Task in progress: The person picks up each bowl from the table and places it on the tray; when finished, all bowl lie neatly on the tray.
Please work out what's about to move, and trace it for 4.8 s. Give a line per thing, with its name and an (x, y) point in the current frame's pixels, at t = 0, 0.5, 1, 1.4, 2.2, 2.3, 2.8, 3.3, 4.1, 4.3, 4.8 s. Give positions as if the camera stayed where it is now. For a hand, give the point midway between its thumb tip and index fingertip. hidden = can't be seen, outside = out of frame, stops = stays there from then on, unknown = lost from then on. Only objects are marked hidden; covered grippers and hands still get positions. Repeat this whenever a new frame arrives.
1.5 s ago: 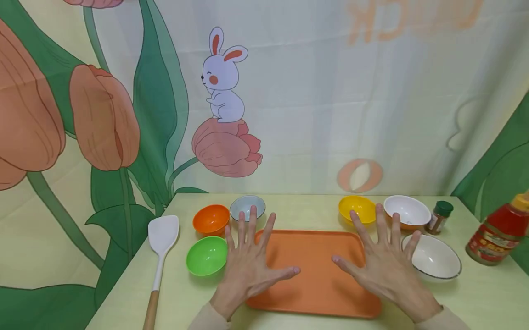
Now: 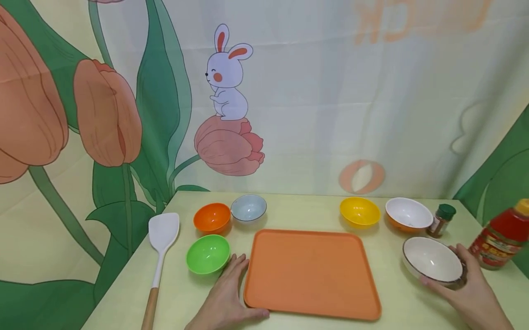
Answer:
cream bowl with dark rim: (432, 261) (432, 262) (428, 258) (416, 244) (351, 214) (343, 213) (309, 209) (281, 213) (267, 226) stops
right hand: (428, 250) (426, 251) (419, 247) (409, 235) (346, 211) (340, 209) (307, 207) (282, 209) (267, 222) stops

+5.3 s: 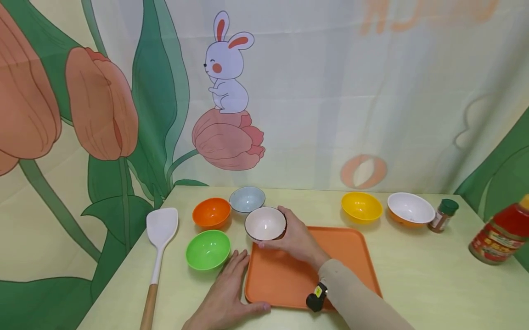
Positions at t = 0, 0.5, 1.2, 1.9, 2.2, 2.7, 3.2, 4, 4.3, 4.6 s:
yellow bowl: (361, 208) (361, 208) (361, 208) (361, 208) (361, 208) (361, 208) (360, 208) (361, 204) (358, 202) (350, 202)
right hand: (268, 219) (270, 211) (299, 182) (352, 177) (361, 185) (361, 197) (356, 203) (356, 201) (354, 200) (347, 200)

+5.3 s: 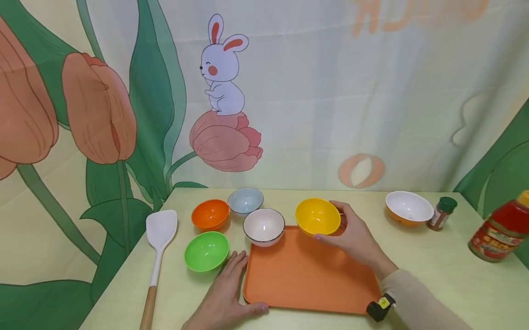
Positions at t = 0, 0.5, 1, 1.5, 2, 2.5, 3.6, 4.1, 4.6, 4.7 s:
yellow bowl: (317, 218) (308, 227) stops
right hand: (318, 214) (310, 221) (308, 223) (310, 221) (321, 210) (353, 191) (407, 202) (412, 208) (409, 210) (406, 210)

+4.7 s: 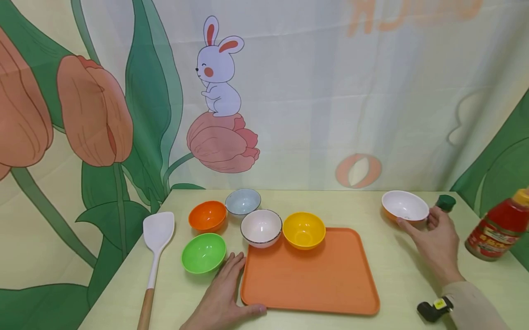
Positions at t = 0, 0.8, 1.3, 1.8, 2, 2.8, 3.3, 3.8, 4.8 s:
orange bowl with white interior: (405, 208) (399, 206) (396, 207) (388, 209) (378, 214) (350, 233) stops
right hand: (403, 209) (389, 206) (387, 205) (381, 206) (374, 209) (349, 226) (349, 228) (351, 227) (381, 233)

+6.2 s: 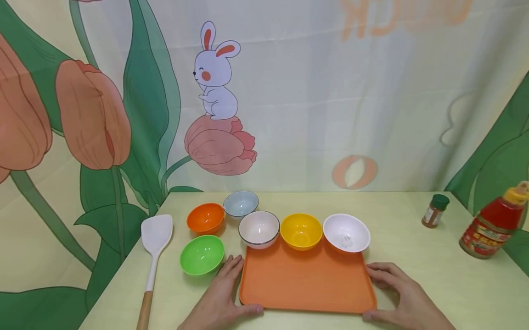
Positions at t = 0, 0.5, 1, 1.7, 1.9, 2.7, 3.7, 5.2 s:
green bowl: (202, 256) (202, 256) (202, 256) (202, 256) (203, 255) (206, 252) (301, 258) (350, 279)
left hand: (256, 271) (256, 266) (219, 233) (207, 239) (208, 244) (211, 243) (297, 248) (343, 268)

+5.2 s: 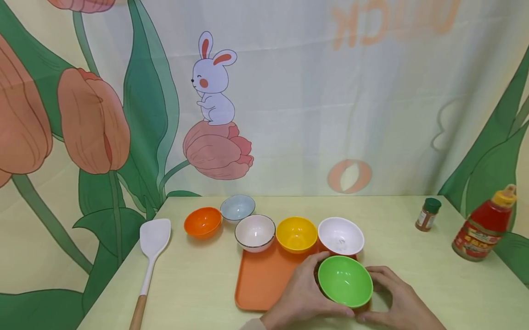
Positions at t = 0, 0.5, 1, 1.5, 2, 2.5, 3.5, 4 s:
small orange bowl: (203, 223) (203, 223) (203, 223) (203, 223) (203, 223) (203, 223) (201, 216) (214, 201)
left hand: (337, 270) (321, 249) (274, 210) (213, 194) (201, 209) (202, 219) (200, 213) (214, 198)

